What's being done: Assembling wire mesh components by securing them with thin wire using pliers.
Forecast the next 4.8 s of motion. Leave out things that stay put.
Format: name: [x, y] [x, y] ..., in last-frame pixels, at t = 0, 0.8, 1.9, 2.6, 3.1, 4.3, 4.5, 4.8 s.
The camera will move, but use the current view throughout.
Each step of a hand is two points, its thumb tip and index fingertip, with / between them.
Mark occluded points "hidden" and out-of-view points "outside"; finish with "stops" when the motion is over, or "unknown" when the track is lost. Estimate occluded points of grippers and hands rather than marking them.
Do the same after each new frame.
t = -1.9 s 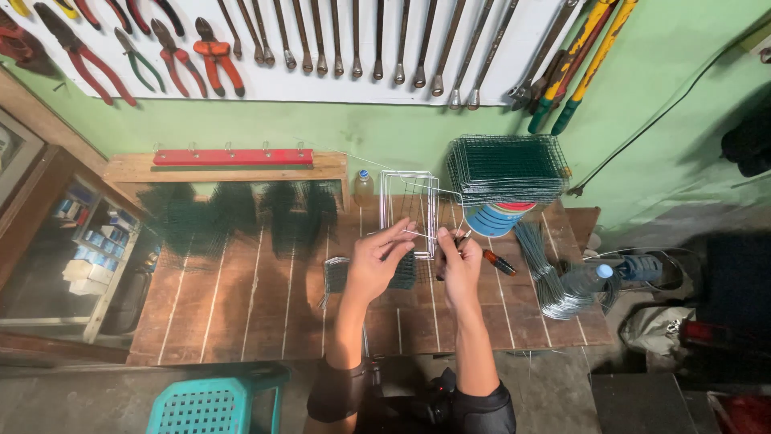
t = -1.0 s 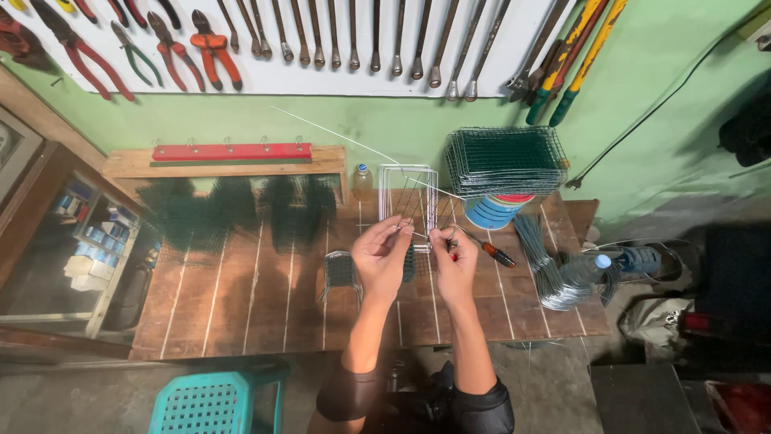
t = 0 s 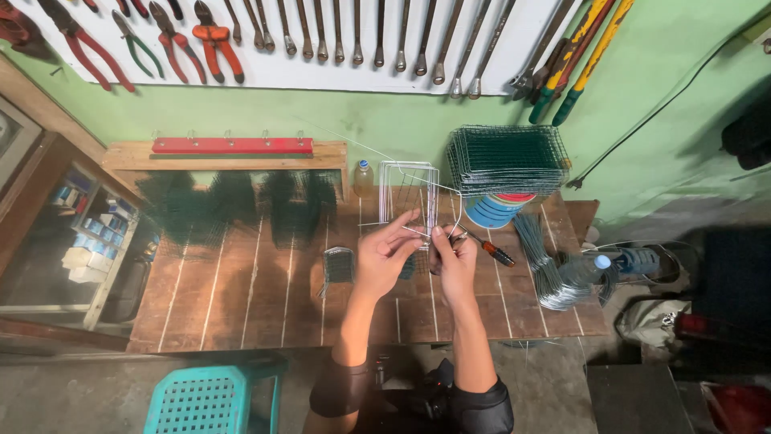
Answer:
bent wire frame with small green mesh panel: [420, 207] [413, 204] [416, 209] [417, 208] [432, 221] [421, 223] [421, 222] [428, 222]
small red-handled pliers: [448, 247] [445, 250] [451, 249] [451, 255] [464, 257] [462, 253] stops
left hand: [418, 243]/[414, 209] [415, 231]/[404, 208] [425, 234]/[419, 219] [425, 237]/[417, 213] [416, 244]/[415, 205] [388, 226]/[381, 204] [389, 227]/[381, 207] [398, 223]/[388, 204]
right hand: [439, 229]/[439, 243] [422, 242]/[421, 239] [435, 235]/[437, 239] [438, 232]/[438, 238] [475, 227]/[461, 224] [458, 231]/[457, 236] [457, 232]/[454, 236] [462, 230]/[463, 239]

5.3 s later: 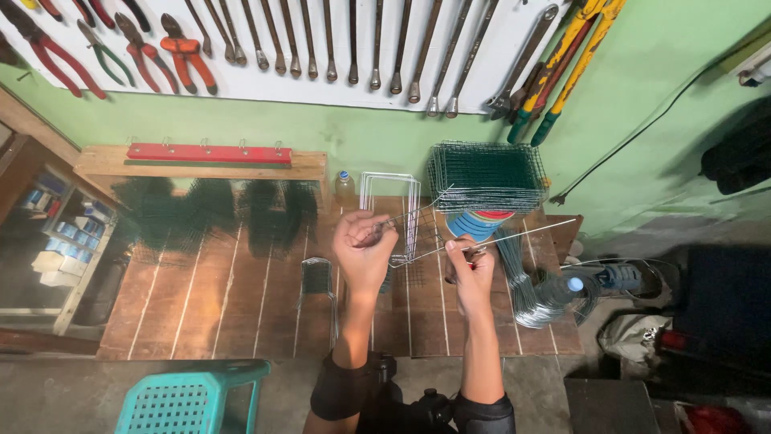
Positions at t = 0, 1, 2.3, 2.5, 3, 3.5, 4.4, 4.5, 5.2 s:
bent wire frame with small green mesh panel: [420, 228] [451, 218] [460, 218] [459, 218] stops
small red-handled pliers: [461, 264] [476, 271] stops
left hand: [390, 227]/[372, 214] [437, 253]/[433, 226] [442, 247]/[435, 222] [441, 244]/[433, 225] [437, 243]/[432, 228] [448, 256]/[436, 225] stops
right hand: [451, 245]/[452, 253] [490, 245]/[482, 252] [497, 247]/[486, 254] [495, 246]/[485, 248] [493, 248]/[482, 250] [498, 253]/[486, 258] [493, 254]/[484, 260] [495, 253]/[485, 260] [487, 254]/[479, 259]

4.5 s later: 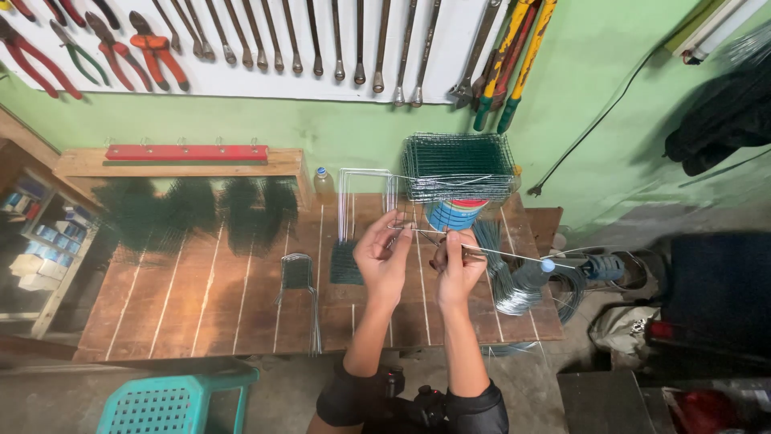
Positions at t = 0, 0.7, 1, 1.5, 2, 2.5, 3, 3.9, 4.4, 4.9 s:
left hand: [408, 232]/[395, 211] [408, 236]/[393, 210] [424, 244]/[417, 213] [418, 239]/[408, 214] [416, 231]/[408, 215] [428, 248]/[421, 211] [427, 237]/[419, 212] [412, 235]/[399, 206] [398, 229]/[389, 205] [382, 228]/[372, 205]

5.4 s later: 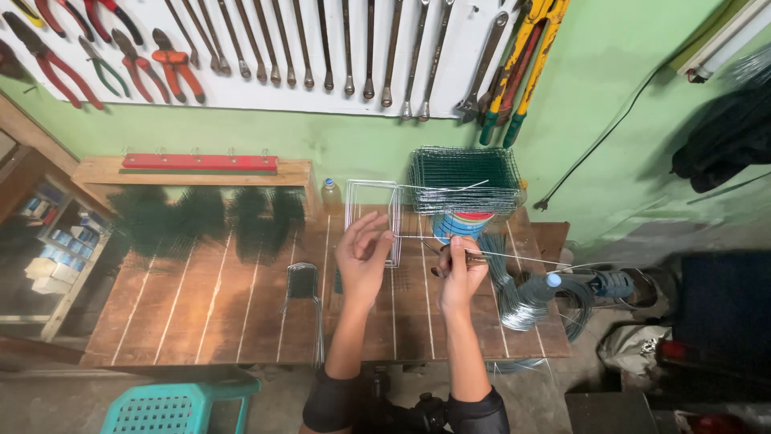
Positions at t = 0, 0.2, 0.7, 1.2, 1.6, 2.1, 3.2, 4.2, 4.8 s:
bent wire frame with small green mesh panel: [424, 212] [424, 212] [422, 211] [377, 230] [363, 234] [334, 225] [344, 210] [351, 204] [347, 196]
small red-handled pliers: [448, 260] [447, 261] [444, 263] [449, 262] [441, 262] [383, 256] [385, 244] [384, 233] [380, 225]
left hand: [389, 235]/[377, 213] [386, 237]/[373, 215] [384, 235]/[367, 218] [348, 230]/[369, 213] [352, 243]/[343, 215] [322, 234]/[312, 208] [315, 222]/[311, 209] [329, 220]/[335, 209] [325, 212]/[333, 201]
right hand: [457, 238]/[448, 242] [453, 241]/[446, 245] [447, 240]/[440, 245] [428, 248]/[429, 239] [432, 244]/[429, 232] [367, 257]/[369, 238] [369, 235]/[369, 227] [366, 229]/[366, 215] [364, 222]/[365, 207]

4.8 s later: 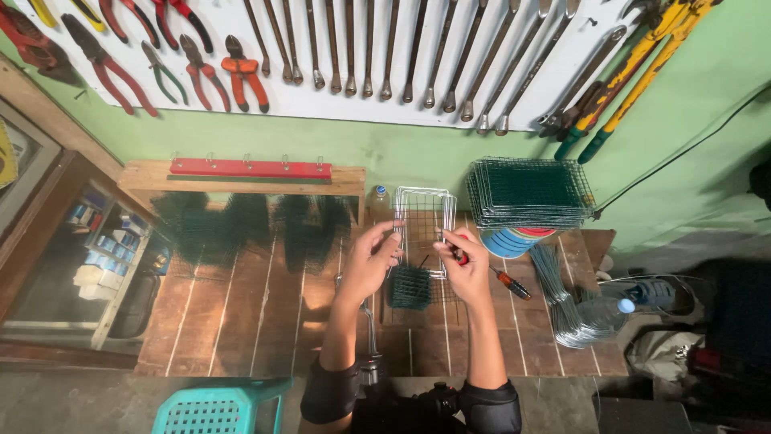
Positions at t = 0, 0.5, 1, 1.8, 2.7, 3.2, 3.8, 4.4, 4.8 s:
bent wire frame with small green mesh panel: [420, 219] [416, 216] [418, 217] [420, 217] [417, 217] [416, 213] [413, 215] [372, 245] [354, 262]
small red-handled pliers: [455, 252] [450, 255] [448, 258] [442, 254] [442, 255] [444, 254] [449, 258] [410, 280] [383, 292]
left hand: [397, 237]/[403, 223] [390, 229]/[392, 212] [400, 234]/[389, 206] [398, 243]/[400, 234] [394, 243]/[397, 237] [393, 241]/[396, 235] [387, 243]/[378, 216] [359, 272]/[350, 256] [339, 283]/[336, 268]
right hand: [437, 247]/[439, 232] [444, 256]/[434, 235] [444, 252]/[441, 235] [446, 257]/[440, 238] [447, 257]/[436, 236] [450, 257]/[436, 228] [434, 248]/[429, 237] [396, 281]/[394, 266] [374, 297]/[371, 275]

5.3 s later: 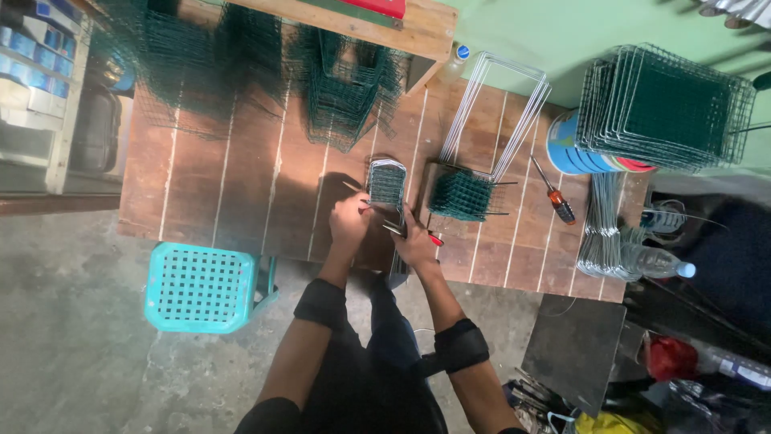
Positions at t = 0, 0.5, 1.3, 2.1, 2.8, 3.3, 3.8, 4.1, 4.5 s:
bent wire frame with small green mesh panel: [387, 184] [381, 184] [380, 180] [380, 183] [454, 222] [454, 222] [454, 222] [454, 222] hidden
small red-handled pliers: [412, 233] [408, 233] [406, 229] [408, 235] [499, 261] [577, 260] [563, 250] [596, 247] [702, 289]
left hand: [372, 209]/[370, 198] [365, 208]/[365, 191] [363, 206]/[363, 182] [366, 209]/[363, 184] [378, 207]/[367, 169] [424, 208]/[411, 161] [430, 210]/[424, 165] [457, 211]/[452, 161] [587, 259]/[593, 223]
right hand: [393, 234]/[406, 200] [391, 234]/[403, 198] [385, 226]/[401, 193] [385, 236]/[400, 205] [490, 263]/[489, 242] [569, 285]/[556, 237] [553, 263]/[554, 221] [583, 264]/[585, 221] [686, 306]/[696, 269]

